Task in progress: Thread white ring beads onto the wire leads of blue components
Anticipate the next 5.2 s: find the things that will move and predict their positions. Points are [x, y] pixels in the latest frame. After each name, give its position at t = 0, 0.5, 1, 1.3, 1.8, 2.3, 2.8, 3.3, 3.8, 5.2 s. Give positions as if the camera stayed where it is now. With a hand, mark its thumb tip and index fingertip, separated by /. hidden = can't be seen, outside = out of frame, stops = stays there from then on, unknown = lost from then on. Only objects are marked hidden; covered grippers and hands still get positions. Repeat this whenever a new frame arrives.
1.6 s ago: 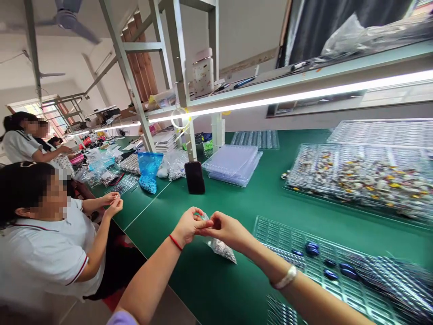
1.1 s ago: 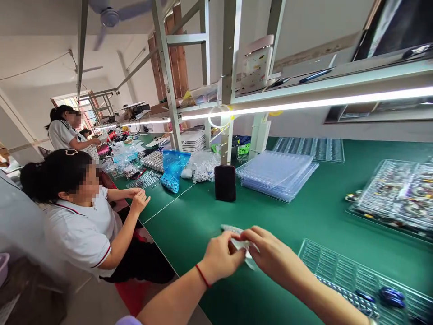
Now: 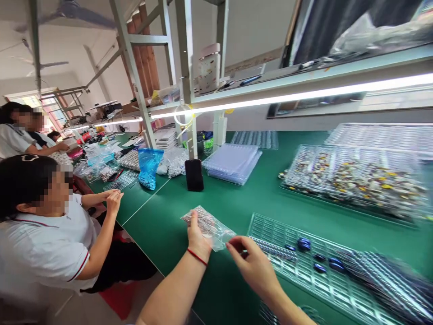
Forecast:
clear bag of white beads: [208, 227] [210, 227] [213, 225] [213, 223] [217, 223] [216, 221] [216, 221] [214, 221] [220, 243] [224, 249]
left hand: [195, 211]/[200, 214] [198, 212]/[200, 213] [208, 213]/[207, 214] [211, 212]/[207, 210] [205, 208]/[197, 197] [232, 255]/[239, 255] [220, 244]/[226, 239] [209, 244]/[215, 237] [224, 274]/[233, 268] [204, 250]/[220, 238]
right hand: [229, 244]/[229, 245] [226, 242]/[218, 236] [231, 248]/[219, 239] [228, 243]/[216, 231] [230, 244]/[219, 240] [313, 310]/[277, 291] [297, 309]/[255, 284] [224, 254]/[212, 237] [246, 280]/[228, 265] [248, 285]/[221, 261]

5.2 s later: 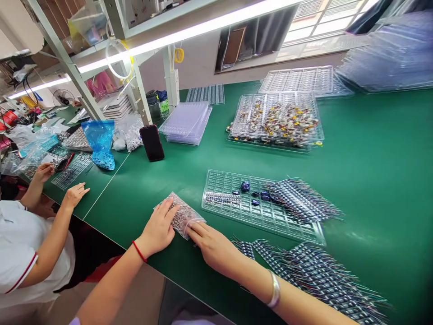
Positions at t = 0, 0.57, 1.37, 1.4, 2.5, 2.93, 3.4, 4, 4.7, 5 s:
clear bag of white beads: [183, 216] [183, 215] [177, 206] [182, 201] stops
stack of blue wired component strips: [335, 284] [335, 284] [335, 284] [335, 284] [335, 284] [335, 284] [366, 284] [361, 284] [361, 291] [369, 295]
left hand: [167, 224]/[179, 207] [170, 224]/[184, 210] [168, 223]/[182, 208] [175, 230]/[189, 214] [232, 285]/[232, 243] [241, 281]/[242, 246] [238, 262]/[242, 262] [255, 262]/[266, 267] outside/[340, 304] outside/[338, 303]
right hand: [204, 241]/[182, 228] [202, 241]/[179, 228] [246, 246]/[235, 243] [248, 248]/[237, 243] [273, 265]/[255, 255] [284, 260]/[266, 244] [375, 271]/[358, 267] [344, 293]/[356, 258] [368, 294]/[355, 266] [379, 293]/[358, 277]

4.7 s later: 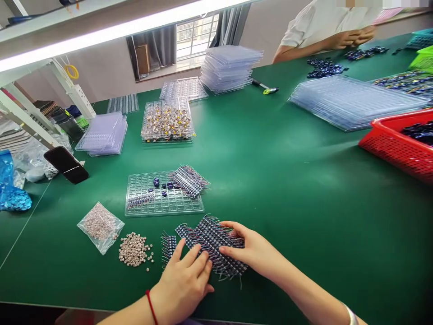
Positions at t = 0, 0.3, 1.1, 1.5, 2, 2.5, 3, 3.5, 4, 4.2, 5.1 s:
pile of white ring beads: [135, 250] [135, 250] [135, 250] [144, 254] [139, 255] [144, 256] [127, 252] [132, 246] stops
clear tray holding blue components: [164, 193] [164, 193] [176, 173] [177, 177] stops
stack of blue wired component strips: [220, 246] [219, 248] [241, 250] stops
strip of blue wired components: [191, 240] [191, 240] [191, 240] [195, 250] [177, 257] [173, 253] [173, 261] [166, 270] stops
left hand: [215, 288]/[212, 262] [210, 286]/[210, 263] [173, 201]/[175, 188] [150, 250]/[156, 241] [138, 251]/[140, 251] [154, 252]/[154, 251] [154, 252]/[155, 255] [161, 257]/[157, 254] [164, 261]/[154, 254] [164, 260]/[155, 254] [164, 261]/[158, 257]
right hand: [222, 246]/[218, 227] [220, 245]/[217, 236] [209, 242]/[195, 231] [193, 247]/[184, 234] [178, 237]/[179, 236] [174, 236]/[172, 235] [171, 241]/[171, 242] [163, 252]/[166, 257] [163, 253]/[166, 259] stops

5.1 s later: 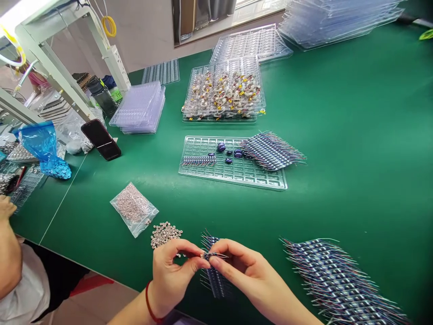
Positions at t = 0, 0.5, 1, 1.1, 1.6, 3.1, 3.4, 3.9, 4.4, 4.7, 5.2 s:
left hand: [207, 262]/[201, 256] [208, 265]/[200, 258] [206, 262]/[197, 255] [205, 260]/[194, 252] [202, 258]/[192, 248] [205, 259]/[193, 248] [205, 259]/[191, 245] [202, 256]/[189, 244] [202, 260]/[192, 247] [201, 257]/[191, 243] [202, 255]/[191, 243]

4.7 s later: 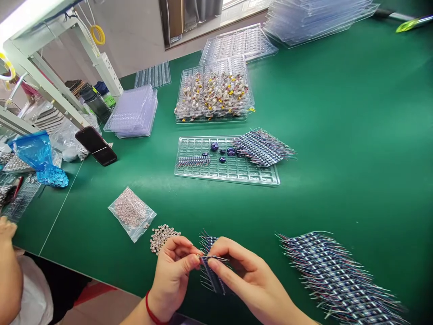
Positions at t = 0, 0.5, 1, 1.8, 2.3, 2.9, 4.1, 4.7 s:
strip of blue wired components: [212, 274] [214, 278] [215, 279] [216, 279] [214, 277] [211, 278] [206, 289] [211, 297]
left hand: [199, 260]/[188, 246] [199, 258]/[188, 246] [201, 260]/[189, 247] [202, 261]/[189, 251] [202, 262]/[187, 251] [200, 265]/[182, 249] [200, 282]/[183, 254] [202, 286]/[183, 256]
right hand: [209, 259]/[211, 269] [208, 257]/[213, 268] [208, 256]/[213, 268] [208, 256]/[213, 269] [207, 258]/[212, 271] [204, 261]/[208, 272] [204, 274]/[206, 285] [202, 278]/[205, 289]

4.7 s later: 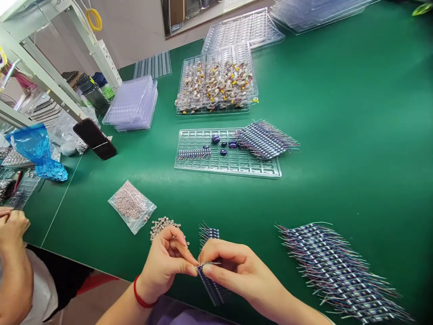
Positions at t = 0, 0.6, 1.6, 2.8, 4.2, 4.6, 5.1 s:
strip of blue wired components: [210, 285] [209, 288] [200, 258] [193, 246] [184, 239] [187, 237] [187, 236]
left hand: [201, 275]/[182, 246] [202, 275]/[180, 248] [206, 260]/[197, 247] [191, 259]/[186, 253] [184, 245]/[175, 229] [194, 257]/[176, 226] [193, 255]/[175, 225]
right hand: [201, 267]/[203, 277] [199, 267]/[203, 278] [204, 242]/[202, 243] [216, 236]/[212, 238] [196, 266]/[197, 265] [196, 266]/[197, 266] [196, 269]/[198, 269]

